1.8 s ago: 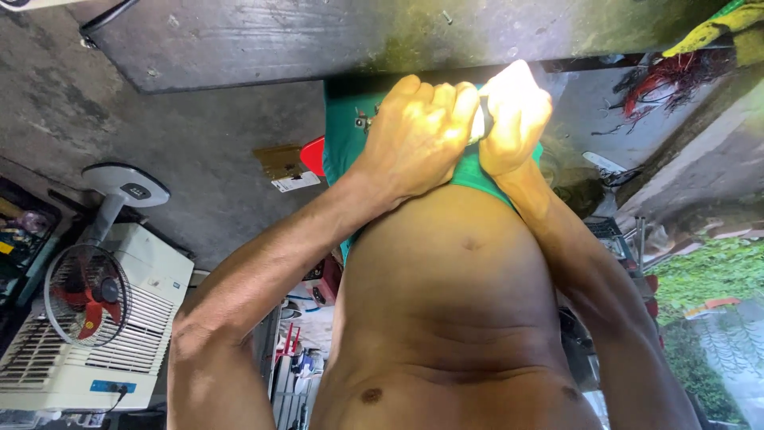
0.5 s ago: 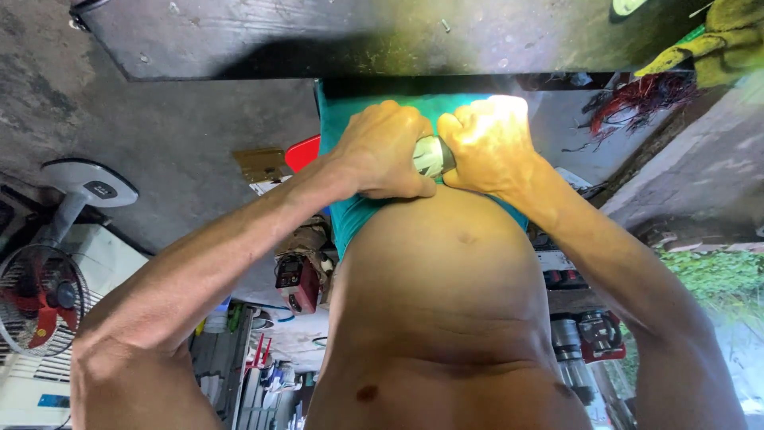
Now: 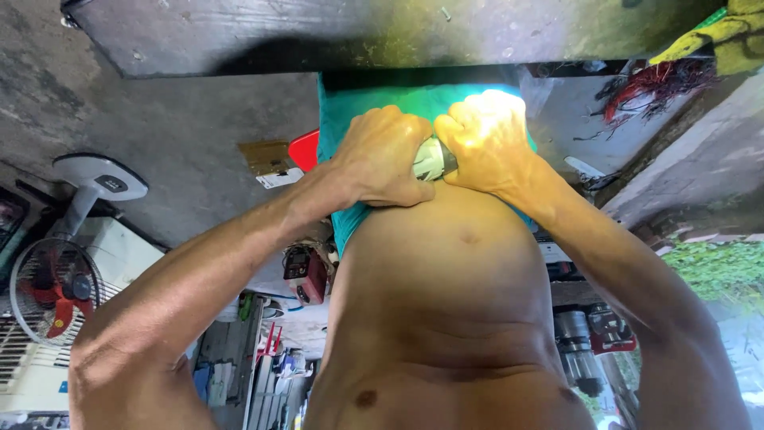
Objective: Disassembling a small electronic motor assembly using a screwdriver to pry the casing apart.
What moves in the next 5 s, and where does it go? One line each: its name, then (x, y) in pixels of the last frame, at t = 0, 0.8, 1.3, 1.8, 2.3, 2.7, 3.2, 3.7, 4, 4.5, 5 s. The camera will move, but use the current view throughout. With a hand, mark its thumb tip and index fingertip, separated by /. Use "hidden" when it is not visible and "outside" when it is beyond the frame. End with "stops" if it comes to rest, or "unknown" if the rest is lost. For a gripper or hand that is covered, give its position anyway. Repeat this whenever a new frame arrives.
white motor assembly with wires and circuit board: (431, 159) (434, 143) (436, 152) (437, 152) (436, 153) (439, 151) (439, 150) (438, 156) (445, 158) (447, 152) (443, 139)
left hand: (422, 182)/(407, 158) (422, 169)/(406, 133) (424, 172)/(414, 142) (426, 174)/(415, 141) (423, 176)/(411, 150) (434, 176)/(415, 149) (434, 177)/(411, 148) (434, 182)/(412, 154) (428, 183)/(424, 145) (430, 158)/(425, 140) (441, 166)/(433, 133)
right hand: (456, 137)/(452, 139) (453, 128)/(456, 123) (432, 131)/(455, 132) (439, 129)/(456, 134) (448, 133)/(458, 139) (449, 131)/(459, 136) (461, 150)/(467, 139) (458, 151)/(461, 140) (454, 164)/(464, 143) (459, 154)/(469, 147) (450, 138)/(471, 127)

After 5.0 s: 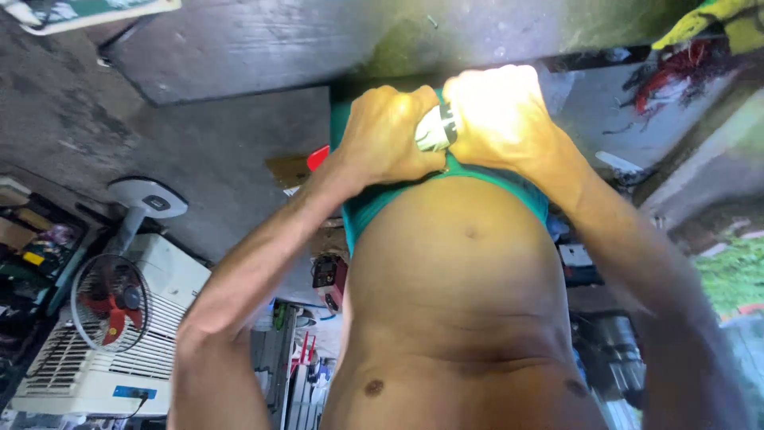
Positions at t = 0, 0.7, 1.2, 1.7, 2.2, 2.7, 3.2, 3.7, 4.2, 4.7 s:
white motor assembly with wires and circuit board: (436, 127) (434, 61) (413, 86) (413, 134) (428, 148) (422, 129) (455, 121) (460, 127) (460, 127) (442, 100)
left hand: (435, 153)/(425, 121) (414, 17)/(457, 22) (384, 104)/(401, 23) (413, 175)/(406, 106) (427, 174)/(426, 124) (428, 160)/(420, 102) (474, 154)/(452, 97) (480, 156)/(455, 102) (481, 156)/(453, 105) (459, 141)/(437, 76)
right hand: (444, 126)/(463, 113) (497, 66)/(481, 46) (407, 130)/(445, 68) (432, 159)/(447, 115) (440, 164)/(443, 124) (436, 173)/(465, 47) (444, 165)/(460, 84) (437, 168)/(464, 95) (445, 168)/(468, 104) (423, 147)/(449, 68)

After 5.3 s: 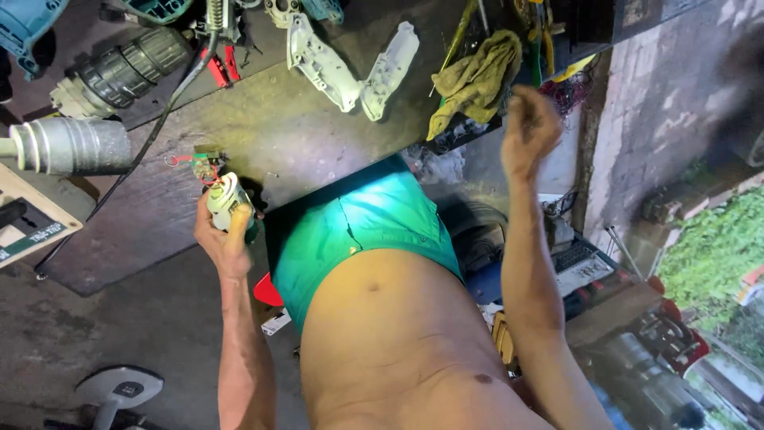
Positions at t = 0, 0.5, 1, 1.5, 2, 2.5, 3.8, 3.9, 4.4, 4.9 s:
white motor assembly with wires and circuit board: (226, 198) (220, 188) (215, 197) (218, 197) (228, 185) (224, 185) (222, 181) (223, 180) (224, 178) (192, 175)
screwdriver with clear and red handle: hidden outside outside outside (564, 66) (304, 232) (290, 216) (304, 209) (294, 210) (277, 206)
left hand: (248, 205)/(226, 189) (236, 198)/(220, 174) (230, 205)/(222, 180) (229, 204)/(221, 179) (253, 190)/(219, 171) (248, 188)/(205, 175) (247, 183)/(207, 174) (248, 182)/(206, 173) (249, 180)/(209, 171) (223, 171)/(181, 167)
right hand: (513, 98)/(511, 92) (516, 82)/(523, 63) (509, 80)/(527, 60) (502, 89)/(524, 63) (574, 85)/(583, 83) (345, 235)/(335, 219) (355, 224)/(366, 206) (372, 204)/(375, 202) (365, 215)/(361, 196) (328, 215)/(340, 202)

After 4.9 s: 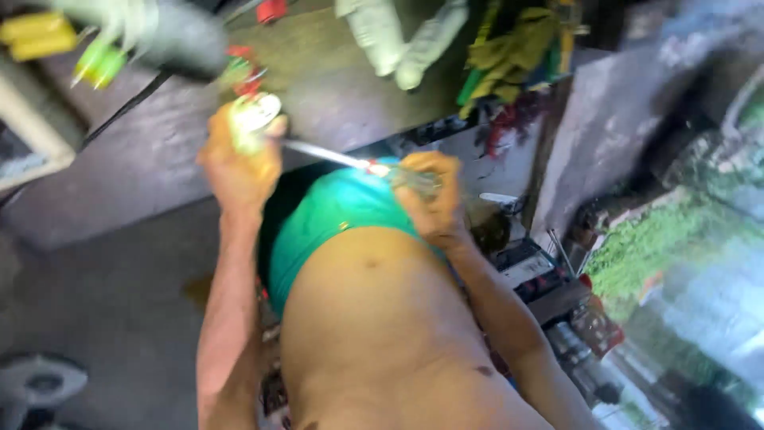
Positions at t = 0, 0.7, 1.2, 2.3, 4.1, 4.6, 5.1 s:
white motor assembly with wires and circuit board: (253, 118) (256, 110) (232, 120) (210, 106) (225, 87) (206, 117) (250, 98)
screwdriver with clear and red handle: (358, 164) (374, 158) (356, 160) (295, 131) hidden hidden hidden
screwdriver with yellow and black handle: hidden hidden hidden hidden (583, 86) (307, 165) (334, 157)
left hand: (285, 121)/(244, 107) (291, 107)/(247, 97) (270, 112)/(226, 102) (235, 105)/(201, 90) (256, 93)/(217, 62) (238, 129)/(195, 102) (269, 118)/(234, 92)
right hand: (395, 184)/(411, 173) (391, 192)/(417, 172) (371, 183)/(384, 161) (327, 144)/(336, 147) (615, 115)/(672, 126) (348, 183)/(368, 180) (360, 178)/(355, 160)

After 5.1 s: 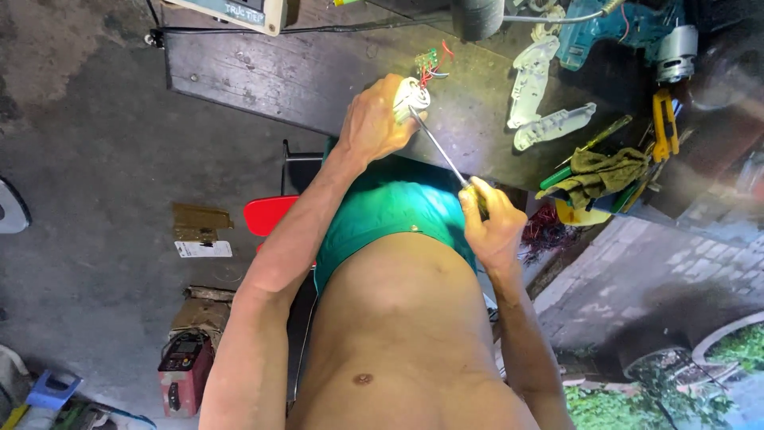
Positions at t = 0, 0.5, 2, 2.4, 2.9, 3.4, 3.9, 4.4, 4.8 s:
left hand: (414, 118)/(403, 88) (416, 120)/(402, 93) (420, 115)/(405, 91) (419, 116)/(407, 92) (424, 115)/(409, 90) (425, 116)/(412, 91) (424, 116)/(413, 88) stops
right hand: (466, 195)/(473, 181) (464, 194)/(475, 185) (457, 208)/(472, 191) (462, 192)/(450, 213) (461, 195)/(466, 197) (463, 191)/(475, 186) (461, 196)/(467, 195) stops

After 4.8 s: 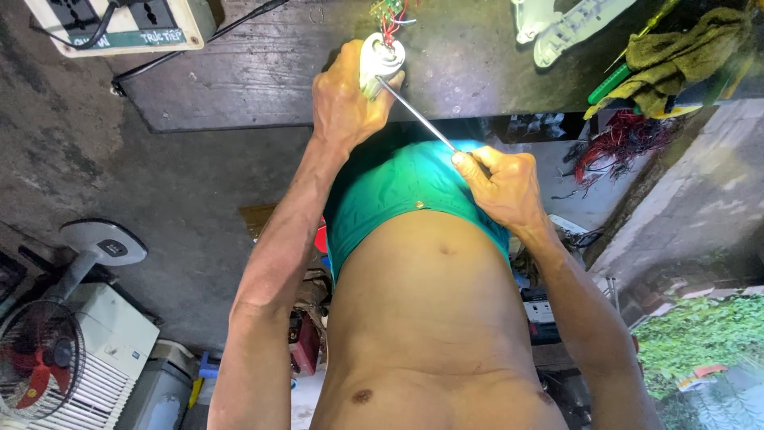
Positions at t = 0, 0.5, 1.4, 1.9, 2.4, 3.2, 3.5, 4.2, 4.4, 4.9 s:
white motor assembly with wires and circuit board: (381, 61) (377, 63) (366, 147) (356, 143) (366, 149) (361, 145) (362, 143) (369, 138) stops
screwdriver with yellow and black handle: (444, 140) (442, 141) (419, 62) (408, 56) (401, 64) (401, 59) (419, 58) (440, 95) (431, 93) (419, 94)
left hand: (396, 75)/(375, 46) (393, 75)/(367, 47) (390, 172)/(363, 122) (373, 175)/(356, 125) (385, 177)/(359, 127) (382, 173)/(355, 126) (381, 169)/(354, 123) (384, 156)/(375, 117) (384, 154)/(381, 119) (399, 162)/(373, 118)
right hand: (461, 161)/(468, 161) (459, 167)/(472, 165) (413, 87)/(424, 73) (414, 78)/(420, 61) (408, 82)/(411, 63) (415, 77)/(415, 63) (420, 67)/(423, 64) (400, 127)/(401, 139) (396, 127)/(396, 141) (397, 130)/(402, 142)

